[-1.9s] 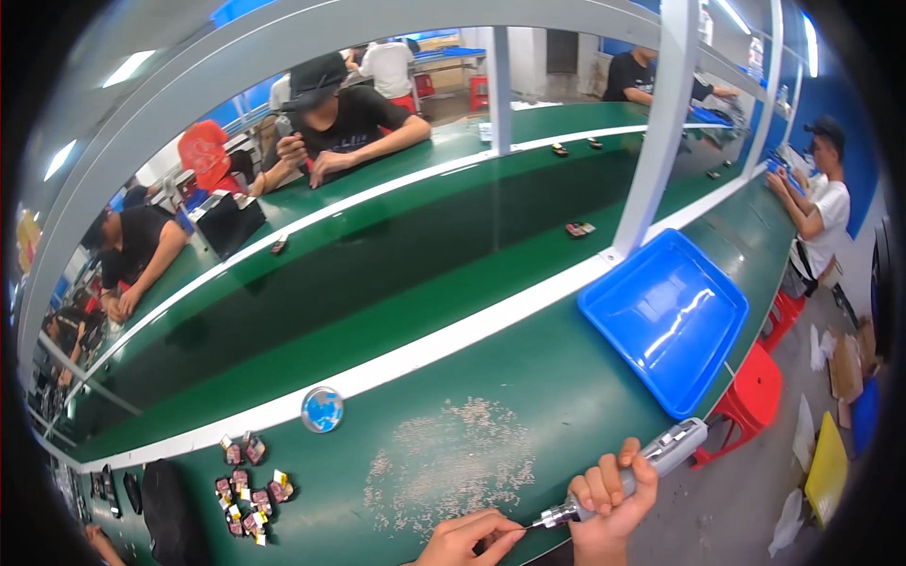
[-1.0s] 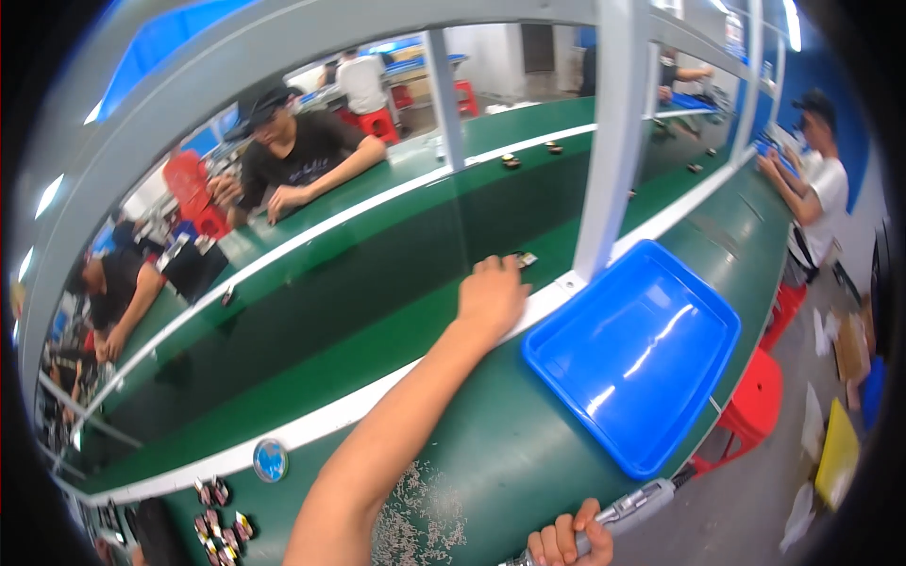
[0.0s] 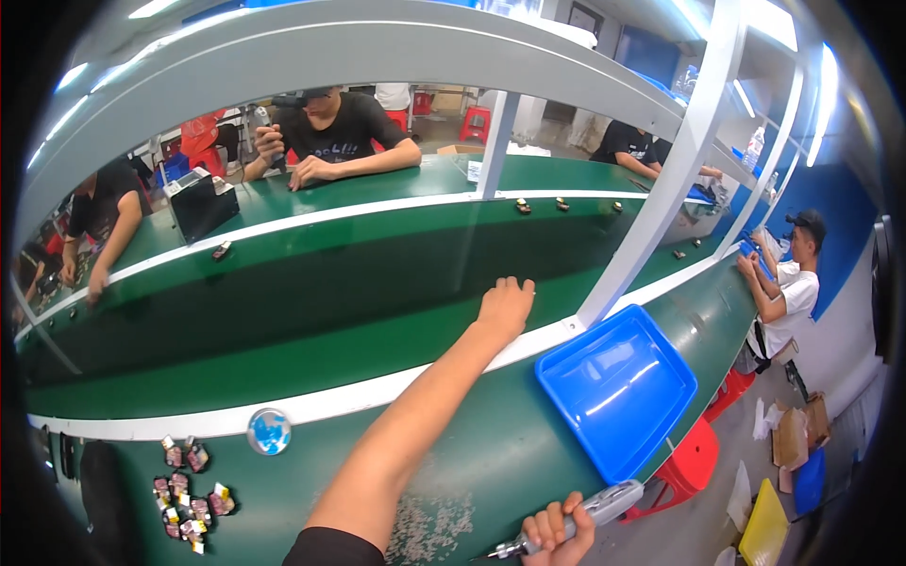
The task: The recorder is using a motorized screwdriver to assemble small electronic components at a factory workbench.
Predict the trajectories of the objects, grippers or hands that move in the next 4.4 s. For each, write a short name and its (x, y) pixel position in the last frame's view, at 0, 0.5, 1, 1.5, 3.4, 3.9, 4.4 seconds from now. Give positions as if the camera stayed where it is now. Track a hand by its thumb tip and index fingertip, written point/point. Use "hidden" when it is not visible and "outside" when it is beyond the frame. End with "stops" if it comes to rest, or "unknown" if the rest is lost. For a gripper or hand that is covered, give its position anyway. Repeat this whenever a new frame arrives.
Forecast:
grey electric screwdriver: (578, 518) (574, 528) (581, 554) (578, 555) (572, 563) (568, 560) (578, 557)
small black electronic component: hidden hidden (544, 516) (550, 515) (547, 528) (554, 542) (555, 541)
left hand: (512, 307)/(520, 288) (523, 465)/(547, 451) (510, 518)/(530, 507) (501, 504)/(523, 493) (517, 540)/(526, 525) (514, 556)/(525, 541) (503, 560)/(527, 542)
right hand: (580, 502)/(570, 507) (595, 506)/(586, 509) (592, 539)/(581, 546) (573, 549)/(562, 556) (559, 556)/(549, 564) (556, 557)/outside (552, 562)/outside

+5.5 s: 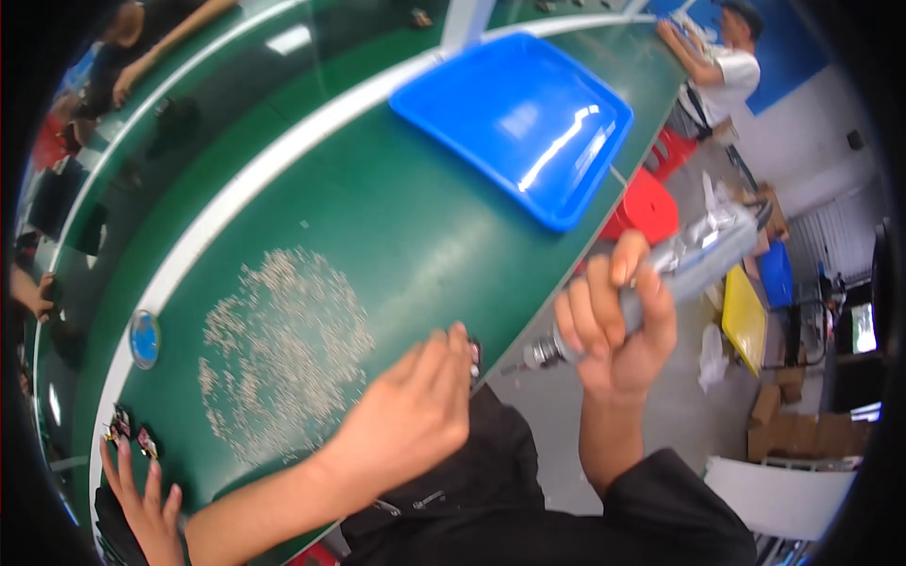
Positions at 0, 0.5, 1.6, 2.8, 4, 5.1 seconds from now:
grey electric screwdriver: (654, 287) (612, 268) (595, 292) (553, 279) (578, 310) (580, 327)
small black electronic component: (471, 357) (468, 365) hidden (140, 482) stops
left hand: (440, 394)/(461, 349) (433, 396)/(449, 353) (433, 400)/(440, 365) (233, 274)/(233, 267) (399, 384)/(395, 372) (402, 394)/(405, 391)
right hand: (653, 270)/(624, 279) (613, 238)/(570, 257) (548, 333)/(548, 332) (566, 245)/(549, 255) (597, 277)/(575, 287) (606, 291)/(584, 304)

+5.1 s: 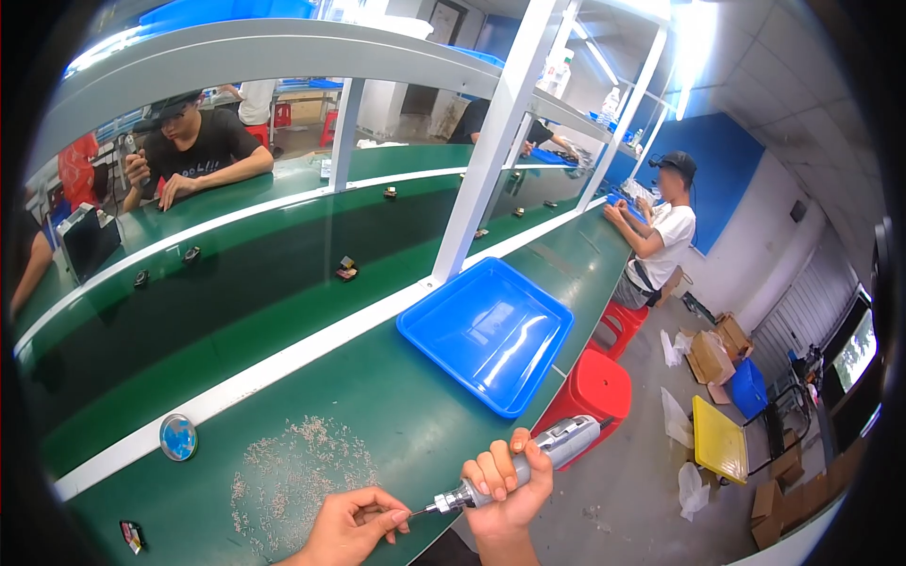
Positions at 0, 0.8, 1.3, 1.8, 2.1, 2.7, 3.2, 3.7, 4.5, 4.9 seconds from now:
grey electric screwdriver: (521, 464) (525, 471) (521, 471) (510, 468) (508, 448) (515, 449) (510, 452) (521, 486) (510, 497) (513, 492)
small black electronic component: (345, 267) (345, 267) (345, 267) (345, 267) (345, 267) (314, 283) (364, 343) (467, 445) (466, 461) (474, 464)
left hand: (403, 515)/(404, 514) (405, 516)/(404, 526) (404, 511)/(404, 519) (404, 523)/(398, 511) (360, 427)/(358, 417) (299, 301)/(289, 275) (372, 371)/(392, 353) (433, 478)/(450, 453) (435, 497)/(441, 483) (444, 511)/(455, 486)
right hand: (536, 442)/(522, 450) (531, 453)/(523, 458) (526, 453)/(515, 459) (517, 448)/(507, 454) (522, 423)/(512, 428) (489, 450)/(479, 455) (494, 447)/(485, 452) (515, 477)/(505, 483) (493, 489)/(486, 495) (492, 490)/(488, 499)

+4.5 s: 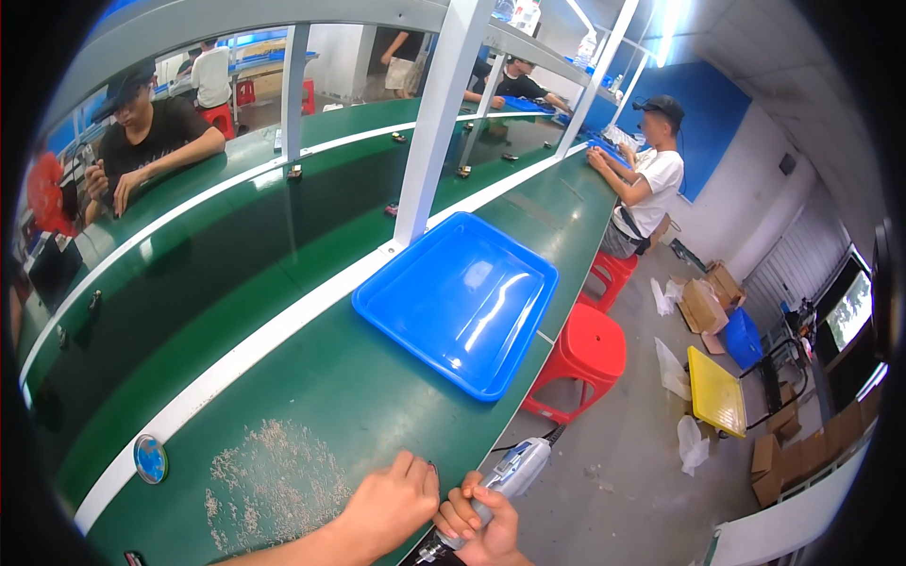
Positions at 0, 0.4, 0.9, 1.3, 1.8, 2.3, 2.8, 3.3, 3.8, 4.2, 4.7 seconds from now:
grey electric screwdriver: (495, 492) (499, 486) (542, 445) (540, 422) (517, 422) (504, 422) (500, 456) (482, 413) stops
small black electronic component: (433, 471) (442, 478) (440, 487) (441, 485) (440, 485) (440, 487) (322, 545) outside outside stops
left hand: (414, 495)/(419, 479) (425, 511)/(434, 483) (426, 517)/(430, 485) (416, 514)/(426, 485) (415, 512)/(424, 484) (421, 513)/(423, 487) (396, 545)/(393, 517) outside/(153, 544) (301, 540)/(308, 534) unknown
right hand: (477, 485)/(469, 492) (476, 485)/(472, 495) (539, 449)/(523, 457) (572, 386)/(533, 408) (544, 386)/(506, 408) (481, 426)/(470, 435) (516, 438)/(502, 434) (498, 372)/(484, 372) unknown

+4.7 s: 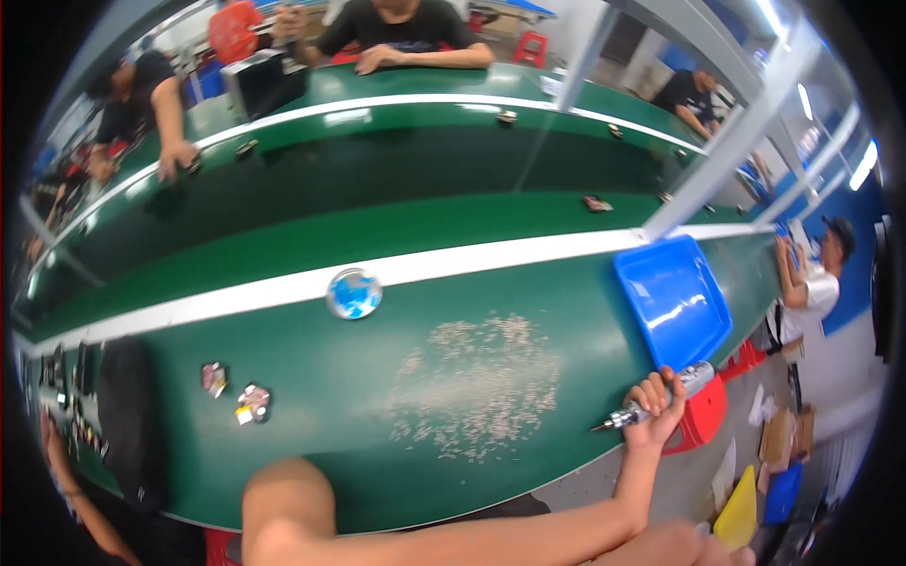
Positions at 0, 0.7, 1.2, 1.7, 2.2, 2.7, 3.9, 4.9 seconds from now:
grey electric screwdriver: (658, 398) (656, 403) (657, 401) (654, 402) (653, 403) (630, 448) (632, 450) (637, 416)
small black electronic component: (596, 204) (596, 204) (596, 204) (596, 204) (596, 204) hidden hidden (535, 205)
left hand: outside (610, 500)/(611, 489) (405, 338)/(413, 326) (402, 343)/(416, 334) (385, 368)/(398, 352) (513, 485)/(511, 487) (544, 485)/(532, 465) (506, 210)/(506, 187)
right hand: (678, 373)/(671, 374) (685, 380)/(678, 381) (684, 378)/(677, 379) (682, 380)/(674, 381) (681, 381)/(674, 383) (693, 407)/(681, 412) (680, 422)/(668, 426) (642, 407)/(634, 409)

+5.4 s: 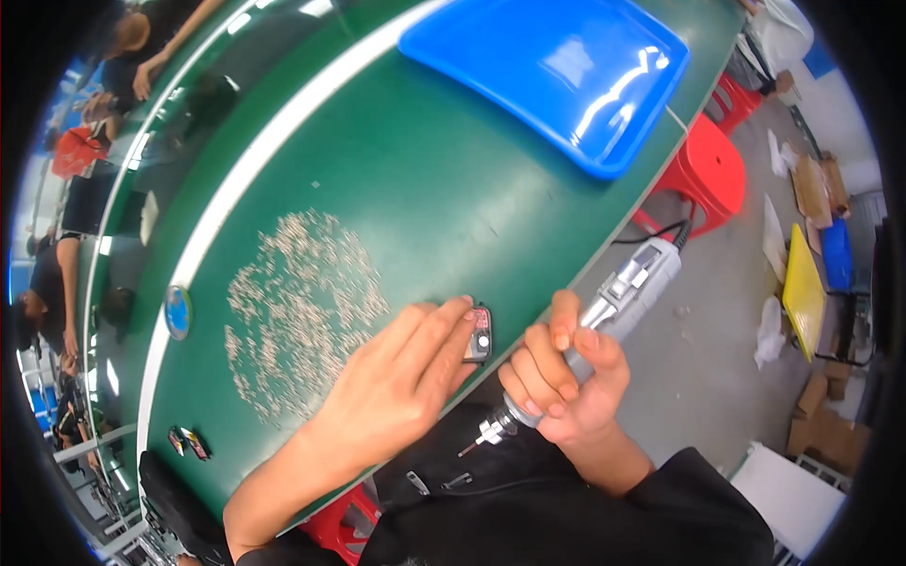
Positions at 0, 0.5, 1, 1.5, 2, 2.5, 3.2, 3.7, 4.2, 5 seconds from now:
grey electric screwdriver: (583, 340) (567, 358) (588, 340) (621, 271) (575, 285) (564, 299) (551, 277) (560, 279) (496, 381) (497, 411)
small black electronic component: (478, 333) (493, 343) (488, 343) (492, 348) (494, 344) (497, 337) (185, 423) stops
left hand: (453, 365)/(467, 315) (463, 358)/(476, 327) (458, 369)/(469, 330) (455, 378)/(469, 337) (462, 382)/(470, 338) (467, 380)/(475, 343) (232, 410)/(218, 396) (239, 387)/(234, 379) (335, 459)/(333, 454) (390, 461)/(389, 457)
right hand: (586, 325)/(568, 343) (544, 357)/(536, 362) (585, 341)/(566, 347) (694, 193)/(635, 237) (637, 211)/(590, 267) (569, 290)/(541, 300) (585, 213)/(562, 229) (601, 209)/(581, 227) (585, 274)/(533, 318) (600, 331)/(539, 370)

